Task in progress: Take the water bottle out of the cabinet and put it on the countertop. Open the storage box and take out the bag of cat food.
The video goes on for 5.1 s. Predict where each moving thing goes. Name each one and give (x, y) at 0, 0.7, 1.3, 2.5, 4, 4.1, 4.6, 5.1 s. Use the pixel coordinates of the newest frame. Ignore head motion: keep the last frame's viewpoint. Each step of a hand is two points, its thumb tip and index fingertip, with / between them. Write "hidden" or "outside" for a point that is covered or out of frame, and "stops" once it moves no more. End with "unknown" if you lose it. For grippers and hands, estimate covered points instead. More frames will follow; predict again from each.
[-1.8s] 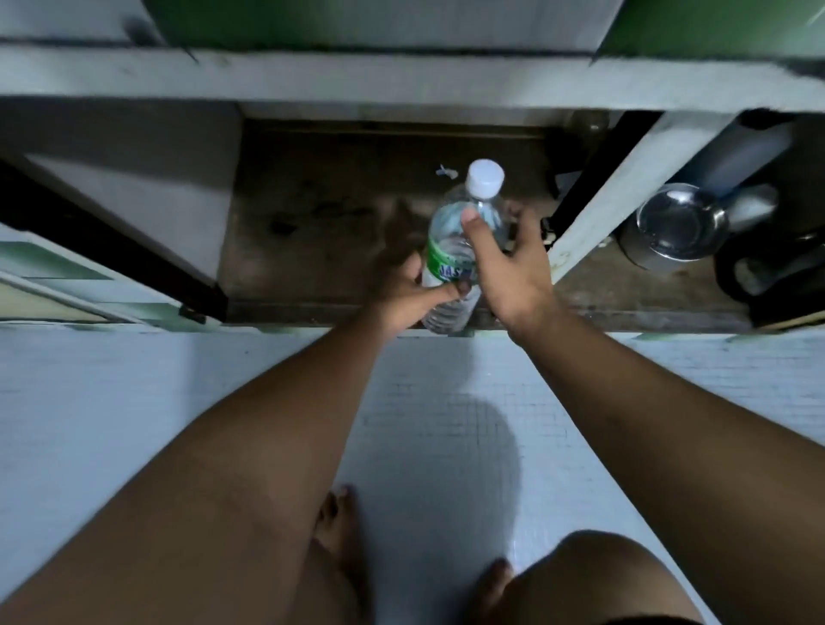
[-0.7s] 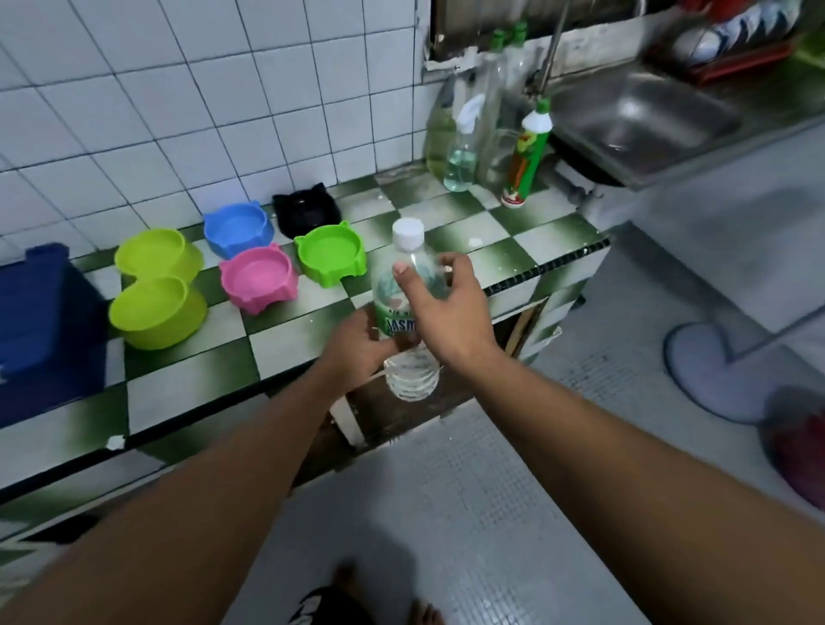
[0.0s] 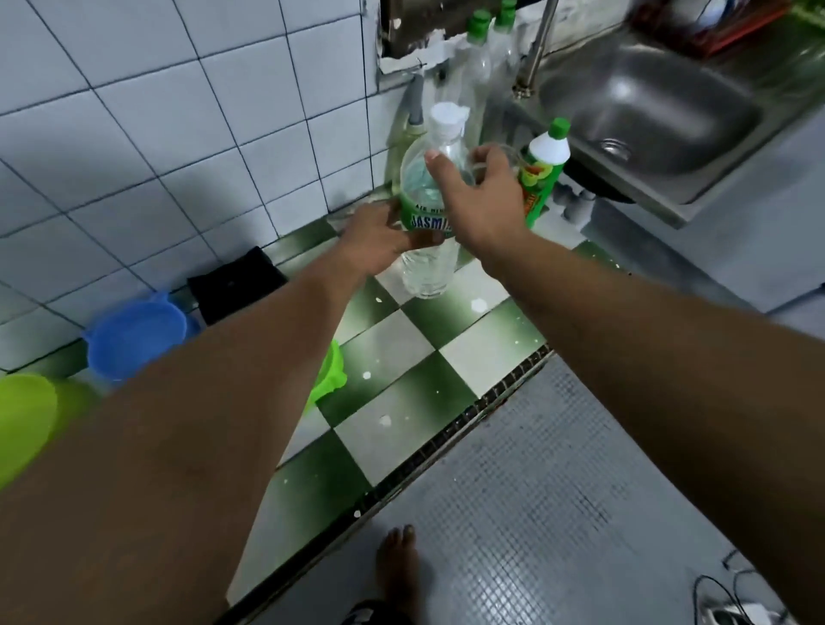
left hand: (448, 237)/(427, 213) (450, 233)/(429, 209) (362, 335)/(337, 317) outside outside outside outside outside
right hand: (430, 152)/(463, 156) (429, 147)/(470, 161) (418, 294)/(429, 291) outside outside outside outside outside

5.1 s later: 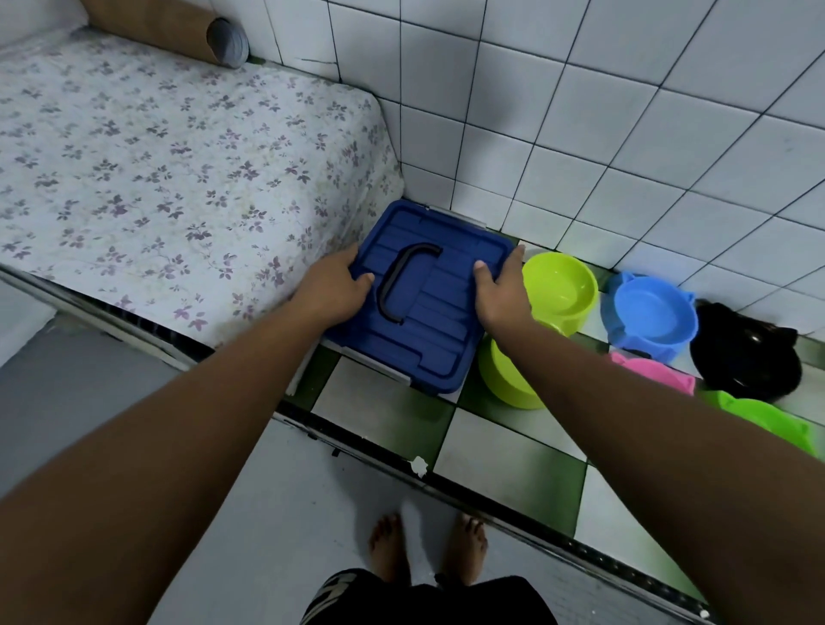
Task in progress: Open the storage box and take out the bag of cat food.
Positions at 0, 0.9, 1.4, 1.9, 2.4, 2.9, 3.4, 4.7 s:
blue storage box lid with black handle: (419, 292) (356, 194) (239, 196) (244, 201) (207, 188) stops
blue cat food bag: hidden (391, 317) (391, 317) (391, 317) (391, 317) (409, 304) (409, 304) (410, 294)
left hand: (373, 270)/(354, 240) (321, 168)/(276, 127) (198, 169)/(156, 145) (201, 177)/(167, 156) (317, 188)/(304, 180) (387, 263)/(399, 239) (388, 255)/(393, 248) (373, 245)/(378, 238)
right hand: (482, 260)/(524, 247) (411, 160)/(460, 126) (267, 160)/(313, 127) (265, 169)/(311, 140) (409, 179)/(413, 191) (447, 297)/(458, 276) (445, 290)/(452, 277) (461, 276)/(498, 246)

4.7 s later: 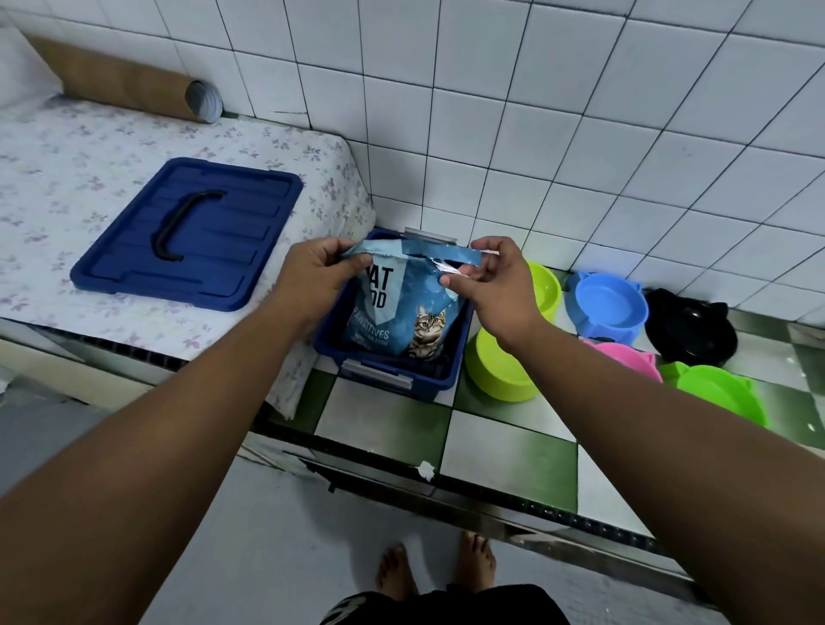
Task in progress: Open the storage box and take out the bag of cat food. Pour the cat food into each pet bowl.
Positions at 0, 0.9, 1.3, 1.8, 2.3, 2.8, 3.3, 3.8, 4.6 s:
blue cat food bag: (405, 299) (411, 270) (478, 241) (737, 256) outside outside (777, 269) (767, 279) (766, 284)
left hand: (364, 263)/(368, 257) (384, 208)/(391, 212) (471, 187)/(476, 194) (720, 219)/(726, 222) (732, 313)/(654, 275) (775, 297)/(719, 291) (752, 293)/(738, 313) (749, 293)/(740, 316) (754, 295)/(750, 322)
right hand: (445, 282)/(473, 253) (453, 245)/(475, 248) (424, 266)/(475, 209) (668, 237)/(670, 241) outside/(822, 234) (804, 212)/(789, 221) (738, 226)/(728, 236) (716, 233)/(721, 247) (713, 237)/(713, 249)

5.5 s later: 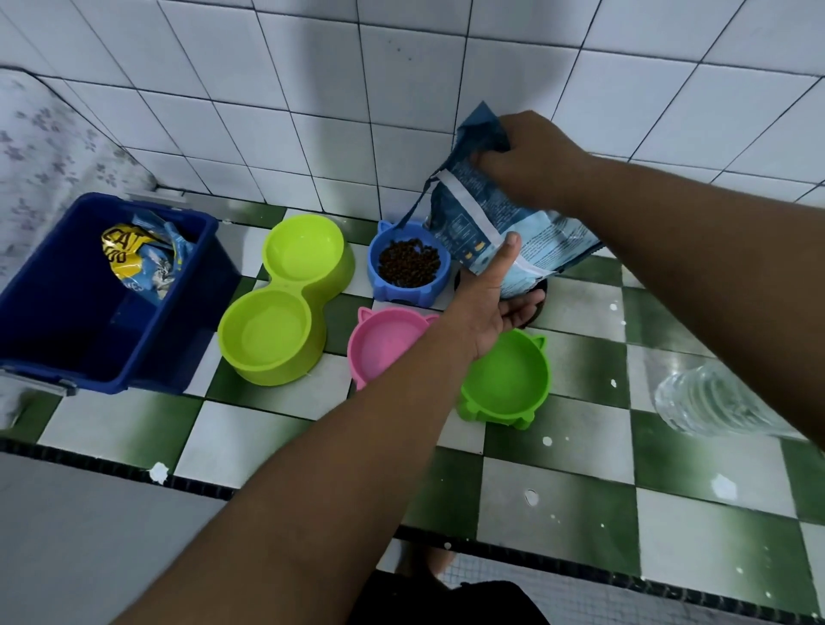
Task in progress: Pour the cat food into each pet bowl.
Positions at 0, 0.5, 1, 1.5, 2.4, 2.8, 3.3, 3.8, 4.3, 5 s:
blue cat food bag: (505, 216) (579, 191) (593, 254) (600, 260) (620, 268) (624, 266) (632, 250) (510, 307) (476, 349) (461, 355)
left hand: (519, 239)/(521, 264) (597, 233)/(559, 240) (637, 270)/(625, 302) (643, 267)/(639, 295) (665, 276)/(650, 305) (664, 289)/(635, 306) (678, 288)/(625, 287) (567, 345)/(549, 353) (519, 357)/(532, 381) (502, 355)/(535, 381)
right hand: (477, 153)/(483, 173) (588, 124)/(576, 136) (569, 190)/(572, 203) (570, 201)/(574, 213) (585, 205)/(588, 219) (613, 203)/(616, 222) (659, 180)/(657, 203) (490, 240)/(499, 260) (432, 280)/(445, 293) (398, 291)/(413, 300)

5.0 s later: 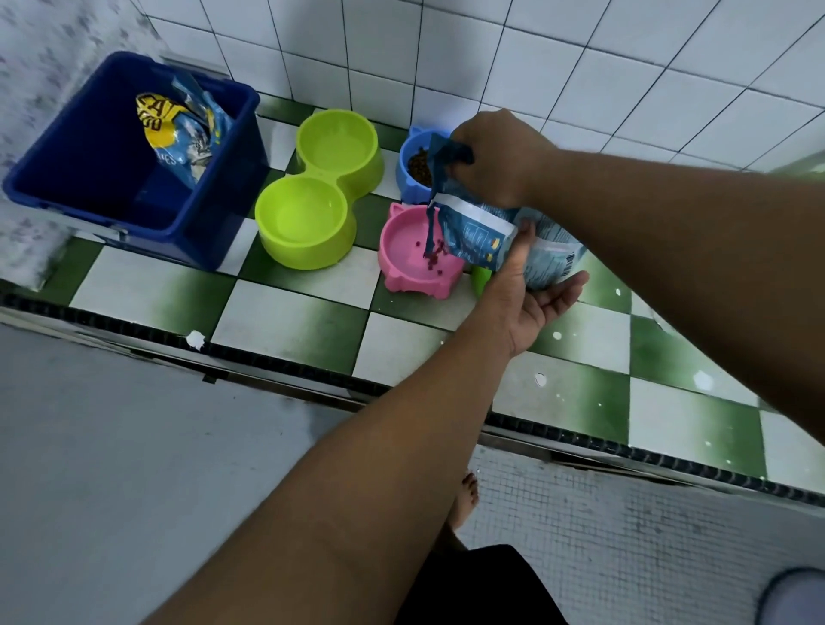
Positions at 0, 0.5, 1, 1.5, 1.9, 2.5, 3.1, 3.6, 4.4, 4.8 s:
blue cat food bag: (503, 229) (500, 231) (525, 229) (561, 205) (628, 223) (626, 266) (621, 263) (619, 261) (633, 260) (640, 270)
left hand: (542, 227)/(562, 264) (536, 223)/(556, 261) (556, 236)/(565, 269) (578, 231)/(564, 256) (657, 242)/(621, 261) (660, 276)/(657, 308) (660, 273)/(662, 307) (660, 271)/(657, 302) (671, 267)/(666, 304) (673, 283)/(655, 313)
right hand: (453, 159)/(466, 169) (450, 153)/(454, 161) (483, 153)/(489, 167) (542, 126)/(543, 145) (617, 139)/(614, 152) (599, 202)/(593, 204) (585, 200)/(595, 204) (579, 198)/(590, 203) (598, 192)/(601, 199) (617, 200)/(612, 205)

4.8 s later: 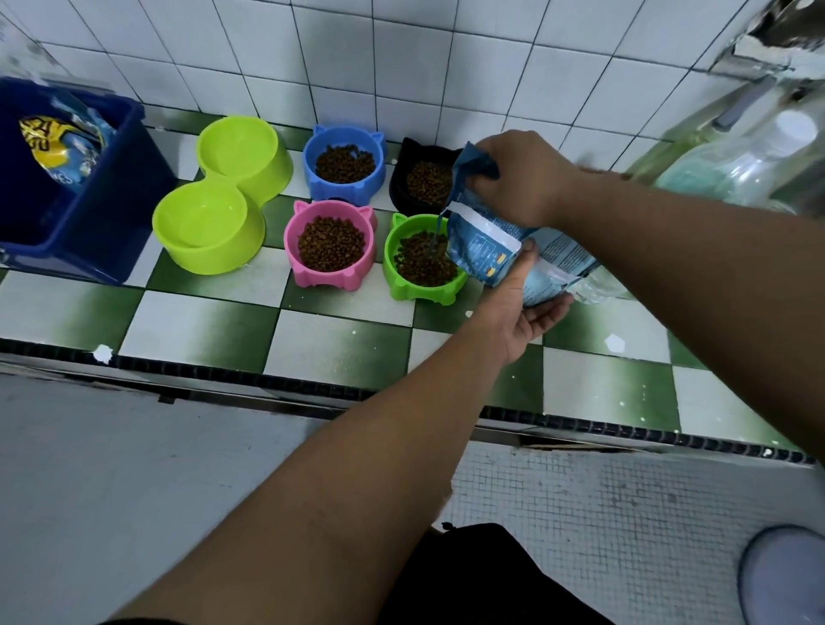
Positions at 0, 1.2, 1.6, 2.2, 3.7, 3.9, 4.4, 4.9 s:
blue cat food bag: (516, 238) (525, 214) (428, 173) outside (58, 161) (66, 191) (35, 199) (35, 199)
left hand: (547, 247)/(548, 280) (477, 183)/(466, 210) (368, 142)/(377, 154) outside (48, 200)/(59, 154) (52, 213)/(74, 190) (26, 151)/(13, 163) (126, 170)/(139, 148)
right hand: (473, 172)/(477, 178) (592, 126)/(586, 137) (485, 85)/(474, 91) outside (62, 215)/(70, 168) (67, 225)/(81, 197) (36, 175)/(45, 169) (160, 179)/(174, 161)

